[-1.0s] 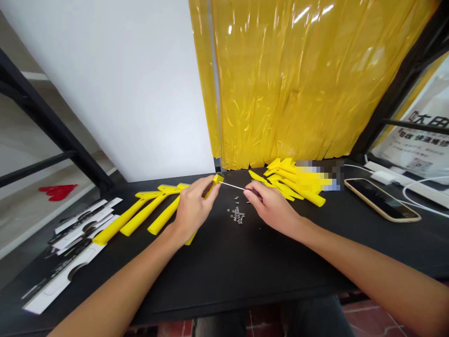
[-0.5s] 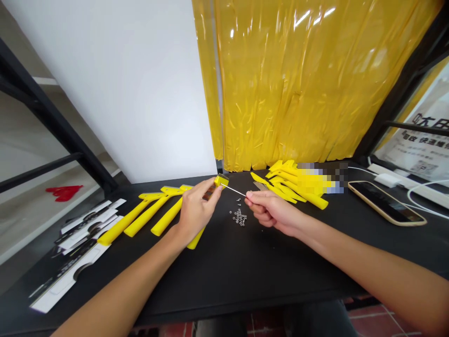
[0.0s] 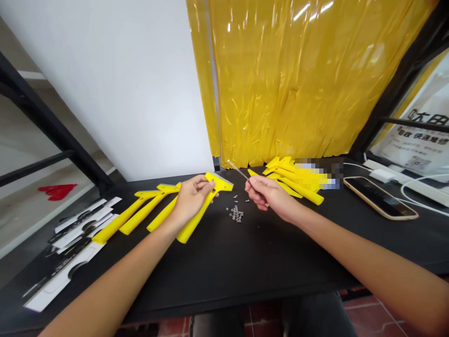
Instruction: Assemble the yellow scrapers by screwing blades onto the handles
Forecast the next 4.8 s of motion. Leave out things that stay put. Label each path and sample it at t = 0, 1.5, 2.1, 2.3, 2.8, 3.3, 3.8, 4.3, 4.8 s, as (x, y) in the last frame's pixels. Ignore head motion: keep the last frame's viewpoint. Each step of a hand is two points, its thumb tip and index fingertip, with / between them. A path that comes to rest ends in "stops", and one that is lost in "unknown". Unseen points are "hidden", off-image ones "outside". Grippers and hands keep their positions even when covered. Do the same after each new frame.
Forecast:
small screwdriver: (246, 178) (249, 197) (253, 176) (252, 182) (244, 193) (245, 184) (240, 205) (238, 202) (239, 198)
left hand: (217, 183)/(215, 185) (221, 199)/(234, 195) (224, 202)/(233, 200) (225, 201)/(233, 199) (227, 203)/(233, 201) (227, 203)/(235, 200) (217, 184)/(215, 179) (220, 190)/(216, 185) (221, 190)/(219, 184)
right hand: (247, 179)/(248, 191) (248, 202)/(248, 203) (246, 184)/(248, 187) (242, 191)/(243, 193) (238, 201)/(243, 204) (241, 184)/(244, 193) (240, 210)/(237, 210) (240, 207)/(233, 207) (239, 203)/(238, 203)

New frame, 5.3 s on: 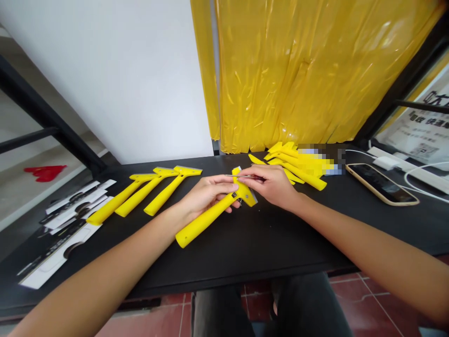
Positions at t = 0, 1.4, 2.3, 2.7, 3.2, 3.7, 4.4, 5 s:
small screwdriver: (247, 176) (243, 186) (236, 187) (239, 195) (237, 195) (235, 206) (248, 183) (244, 173)
right hand: (239, 180)/(236, 180) (243, 183)/(239, 184) (244, 182)/(239, 182) (245, 185)/(241, 186) (245, 185)/(247, 187) (247, 186)/(244, 187) (241, 186)/(245, 190) (238, 185)/(242, 182)

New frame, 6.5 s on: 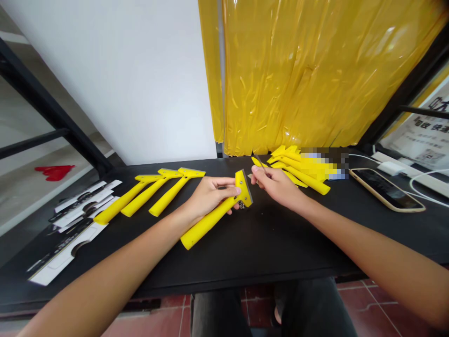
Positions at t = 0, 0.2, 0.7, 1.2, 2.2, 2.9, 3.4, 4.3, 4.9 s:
yellow scraper with blade: (217, 213) (215, 199) (216, 188) (212, 196) (204, 192) (202, 188) stops
small screwdriver: (262, 168) (267, 165) (251, 169) (252, 169) (251, 174) (250, 173) (247, 175) stops
left hand: (244, 191)/(247, 186) (239, 189)/(246, 182) (230, 181)/(219, 175) (243, 185)/(242, 189) (228, 172)/(222, 178) (228, 173)/(223, 182) (223, 171)/(219, 181) (221, 173)/(214, 184) (221, 175)/(218, 181)
right hand: (251, 169)/(255, 187) (252, 164)/(252, 185) (246, 177)/(252, 186) (247, 177)/(248, 184) (252, 176)/(244, 176) (251, 174)/(248, 173) (247, 178)/(248, 178) (249, 176)/(250, 183) (249, 175)/(252, 186)

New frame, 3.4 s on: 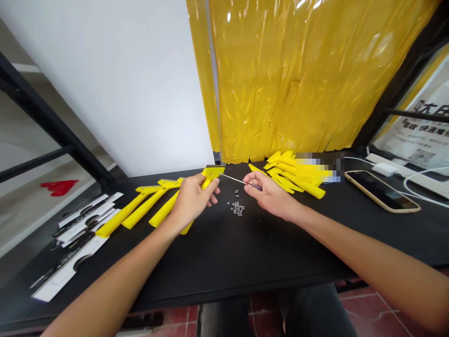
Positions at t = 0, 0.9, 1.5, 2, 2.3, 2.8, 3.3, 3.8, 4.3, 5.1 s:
yellow scraper with blade: (200, 197) (200, 197) (199, 198) (197, 198) (198, 198) (202, 209) (204, 210) stops
left hand: (221, 180)/(217, 190) (218, 182)/(213, 193) (219, 184)/(216, 190) (220, 183)/(217, 178) (222, 183)/(219, 172) (226, 185)/(214, 196) (222, 178)/(215, 200) (224, 180)/(217, 200) (223, 182)/(216, 196) (223, 190)/(215, 201)
right hand: (243, 186)/(245, 185) (245, 184)/(247, 190) (245, 183)/(249, 194) (245, 182)/(247, 190) (244, 183)/(245, 186) (244, 186)/(249, 184) stops

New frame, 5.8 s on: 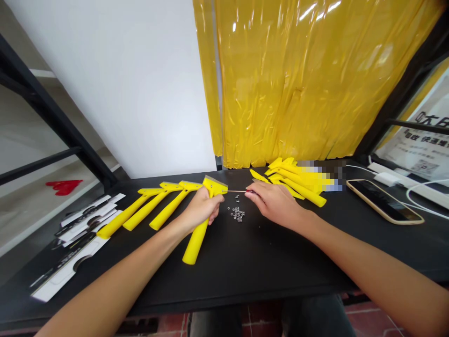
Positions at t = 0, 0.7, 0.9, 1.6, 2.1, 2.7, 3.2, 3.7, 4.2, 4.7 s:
yellow scraper with blade: (203, 218) (201, 210) (194, 204) (188, 207) (183, 203) (182, 207) stops
small screwdriver: (246, 191) (246, 192) (250, 182) (275, 181) (305, 168) (245, 194) (260, 185) (261, 192) stops
yellow scraper handle: hidden hidden hidden hidden (306, 175) (232, 200) (209, 215) (205, 218) stops
left hand: (226, 198)/(214, 209) (224, 193)/(214, 200) (217, 189)/(210, 190) (205, 195)/(203, 186) (206, 193)/(199, 188) (222, 178)/(230, 182) (223, 184)/(223, 200) (228, 195)/(225, 209) (230, 199)/(225, 212) (232, 201)/(227, 215)
right hand: (247, 194)/(248, 196) (245, 193)/(253, 205) (256, 186)/(257, 192) (271, 181)/(278, 179) (294, 173)/(304, 171) (236, 200)/(235, 216) (254, 192)/(259, 194) (259, 199)/(261, 196) (254, 204)/(258, 200) (264, 208)/(265, 209)

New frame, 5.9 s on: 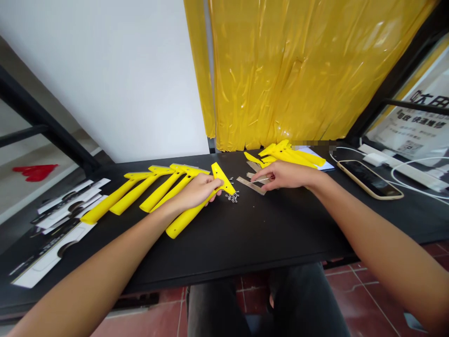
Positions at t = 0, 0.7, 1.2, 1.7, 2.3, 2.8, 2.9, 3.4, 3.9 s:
small screwdriver: (263, 179) (253, 191) (250, 178) (245, 179) (237, 179) (239, 178) (242, 178) (268, 163) (271, 163)
yellow scraper handle: (198, 202) (196, 202) (198, 203) (204, 212) (202, 217) (200, 216) stops
metal scraper blade: (251, 185) (249, 193) (259, 189) (251, 190) (240, 192) (236, 186) (236, 186) (231, 182) (231, 183)
left hand: (224, 182)/(219, 196) (225, 184)/(220, 197) (226, 188)/(221, 199) (239, 197)/(231, 211) (242, 199)/(228, 214) (238, 193)/(221, 215) (238, 193)/(221, 213) (235, 188)/(221, 210) (236, 189)/(222, 211)
right hand: (260, 190)/(251, 182) (260, 209)/(240, 181) (252, 198)/(257, 183) unknown

